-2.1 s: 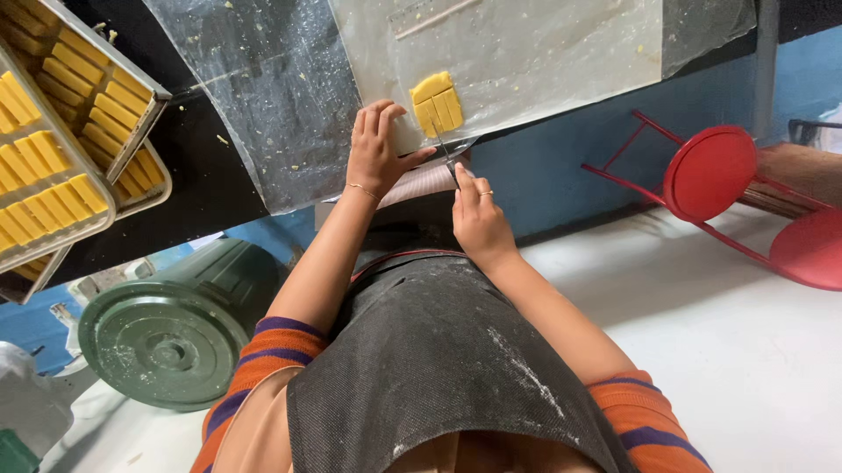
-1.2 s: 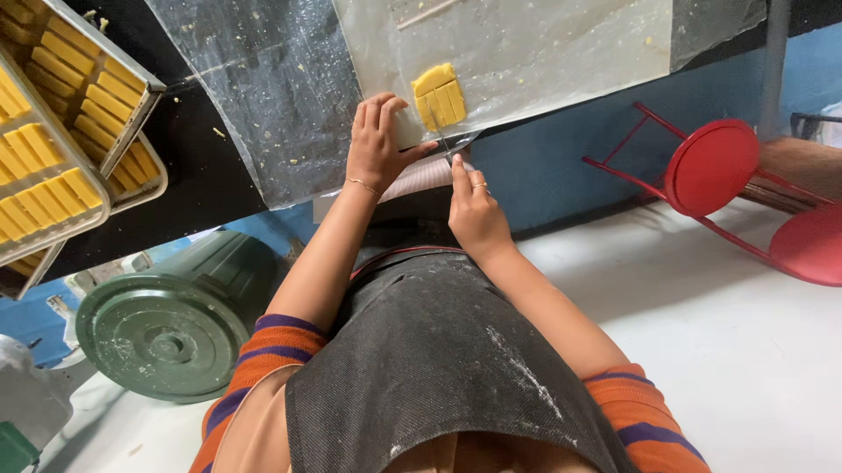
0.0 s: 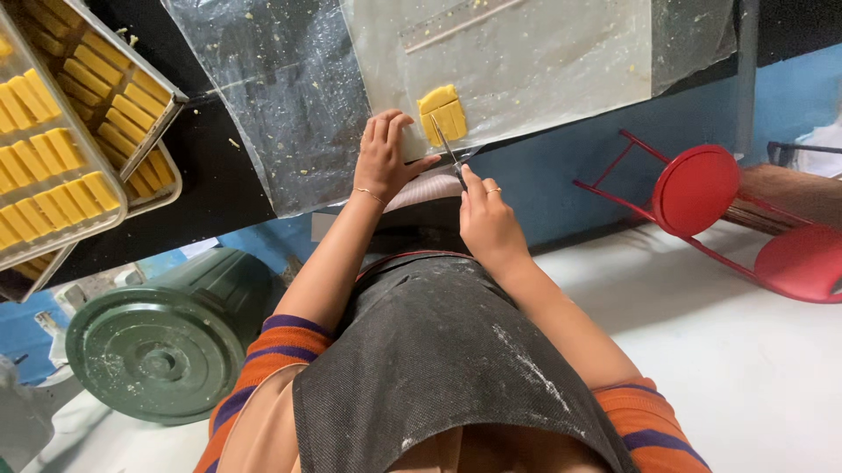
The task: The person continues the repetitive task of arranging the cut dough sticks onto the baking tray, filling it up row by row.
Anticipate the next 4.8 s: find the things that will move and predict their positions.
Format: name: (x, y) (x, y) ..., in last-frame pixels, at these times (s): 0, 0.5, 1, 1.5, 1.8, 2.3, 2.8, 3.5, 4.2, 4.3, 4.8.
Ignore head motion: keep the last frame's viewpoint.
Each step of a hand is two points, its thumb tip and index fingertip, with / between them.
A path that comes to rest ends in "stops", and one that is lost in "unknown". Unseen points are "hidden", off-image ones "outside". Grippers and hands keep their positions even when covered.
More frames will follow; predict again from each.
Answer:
black-handled knife: (455, 160) (451, 157) (464, 155) (460, 154) (459, 151) (462, 157) (487, 141) (477, 148) (478, 153) (481, 159) (502, 136)
right hand: (467, 194)/(463, 169) (464, 192)/(461, 166) (479, 192)/(477, 166) (475, 187)/(472, 161) (473, 186)/(470, 160) (474, 188)/(472, 165) (499, 178)/(497, 147) (486, 187)/(486, 159) (489, 190)/(488, 164) (493, 196)/(492, 169) (511, 166)/(508, 138)

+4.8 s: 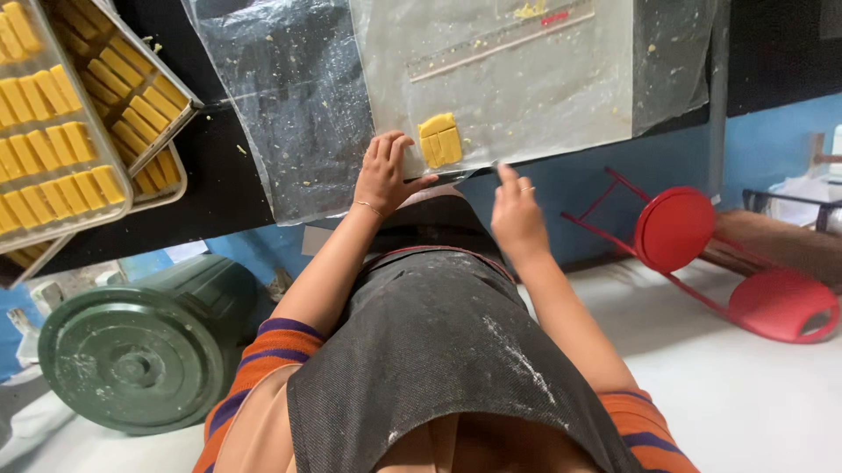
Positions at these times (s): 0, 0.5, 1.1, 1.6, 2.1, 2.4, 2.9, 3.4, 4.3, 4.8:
black-handled knife: (496, 163) (539, 84) (540, 97) stops
clear plastic ruler: (501, 41) (501, 41) (501, 41) (506, 24) (576, 106) (555, 114) (539, 112) (528, 119) (547, 85) (584, 42)
left hand: (434, 179)/(411, 146) (403, 169)/(409, 155) (415, 174)/(405, 152) (420, 172)/(414, 152) (415, 170)/(408, 148) (410, 168)/(407, 149) (407, 166)/(405, 148) (407, 164)/(404, 150) (394, 121)/(462, 113) (411, 134)/(459, 116)
right hand: (502, 192)/(501, 166) (539, 106)/(538, 95) (491, 93)/(476, 89) (502, 26)/(500, 31) (552, 118)/(547, 112) (543, 122)/(537, 117) (529, 119)/(523, 114) (521, 129)/(513, 122) (513, 107)/(503, 99) (532, 40)/(531, 28)

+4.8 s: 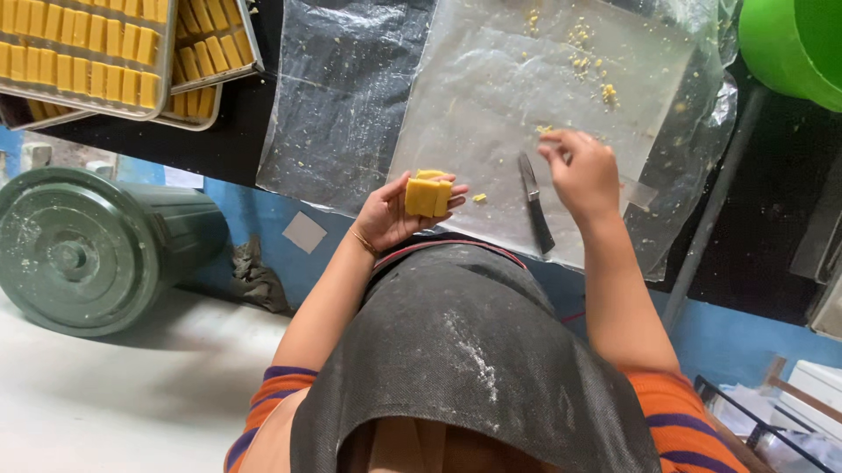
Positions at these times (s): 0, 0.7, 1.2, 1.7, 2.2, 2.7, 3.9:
clear plastic ruler: (572, 168) (536, 155) stops
bunch of cut yellow dough sticks: (428, 197) (270, 85) outside outside outside outside outside
left hand: (407, 172)/(453, 177) (220, 57)/(293, 47) outside outside outside outside outside
right hand: (537, 149)/(540, 140) (362, 42)/(351, 44) outside outside outside outside outside

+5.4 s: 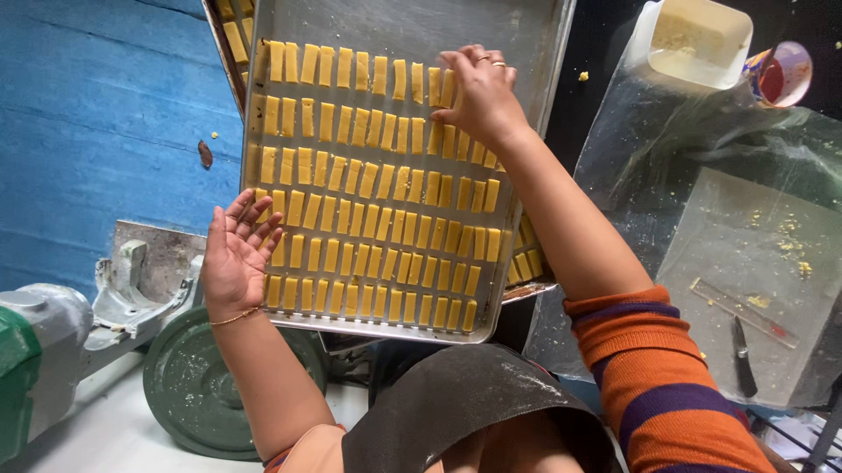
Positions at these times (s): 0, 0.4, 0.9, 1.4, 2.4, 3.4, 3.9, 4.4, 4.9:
black-handled knife: (742, 355) (742, 355) (742, 355) (742, 355) (742, 355) (723, 348) (705, 347) stops
clear plastic ruler: (745, 313) (745, 313) (745, 313) (745, 313) (759, 312) (764, 317) stops
bunch of cut yellow dough sticks: (449, 88) (432, 84) (429, 84) (429, 84) hidden hidden hidden hidden hidden
left hand: (216, 211)/(249, 192) (218, 212)/(251, 194) (224, 210)/(253, 193) (217, 225)/(247, 206) (666, 407)/(675, 388) (659, 384)/(679, 358) (657, 382)/(671, 356) stops
right hand: (434, 118)/(443, 56) (424, 110)/(427, 57) (419, 113)/(416, 43) (413, 107)/(421, 37) (775, 336)/(784, 310) (732, 357)/(723, 346) (713, 354)/(712, 342) stops

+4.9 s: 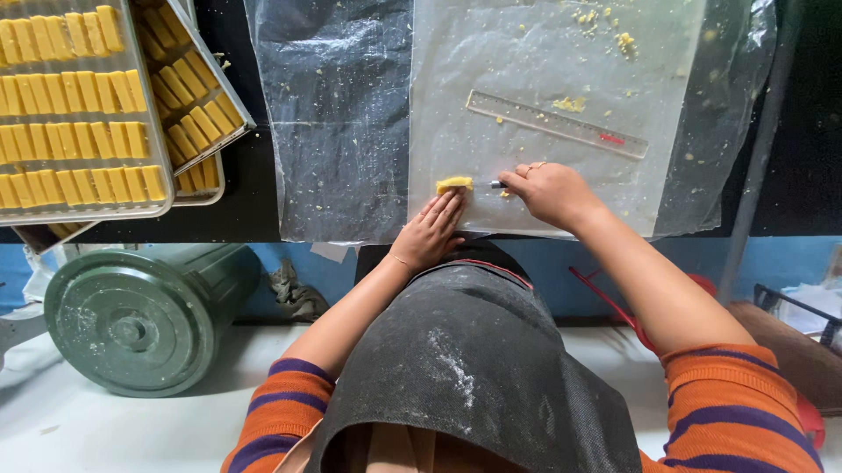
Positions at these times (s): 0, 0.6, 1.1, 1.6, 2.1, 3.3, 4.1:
black-handled knife: (497, 184) (498, 183) (511, 162) (514, 153) stops
clear plastic ruler: (556, 125) (556, 125) (556, 125) (552, 127) (555, 124) (527, 200) (524, 198)
small yellow dough offcut: hidden (456, 179) (469, 152) (471, 161) stops
left hand: (467, 239)/(468, 203) (467, 239)/(468, 203) (467, 241)/(467, 204) (427, 232)/(430, 211) (422, 227)/(430, 203) (435, 197)/(435, 192) (436, 196)/(434, 192)
right hand: (508, 189)/(507, 180) (507, 186)/(506, 180) (521, 168)/(520, 163) (557, 140)/(571, 125) (567, 138)/(567, 115) (521, 205)/(512, 186) (517, 201)/(507, 184)

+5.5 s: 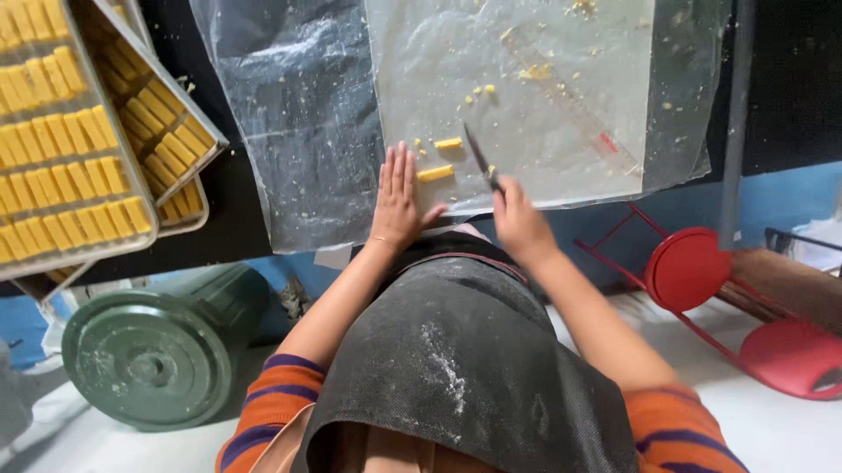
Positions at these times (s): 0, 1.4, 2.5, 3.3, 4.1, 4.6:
black-handled knife: (491, 177) (523, 176) (494, 124) (479, 147) stops
single yellow dough strip: (435, 173) (437, 175) (94, 48) outside stops
left hand: (450, 207)/(413, 153) (432, 189)/(431, 164) (110, 59)/(103, 58) outside outside outside
right hand: (496, 200)/(498, 186) (520, 198)/(531, 183) (472, 147)/(474, 121) (398, 167)/(402, 144) (381, 176)/(384, 151) (382, 177)/(383, 151)

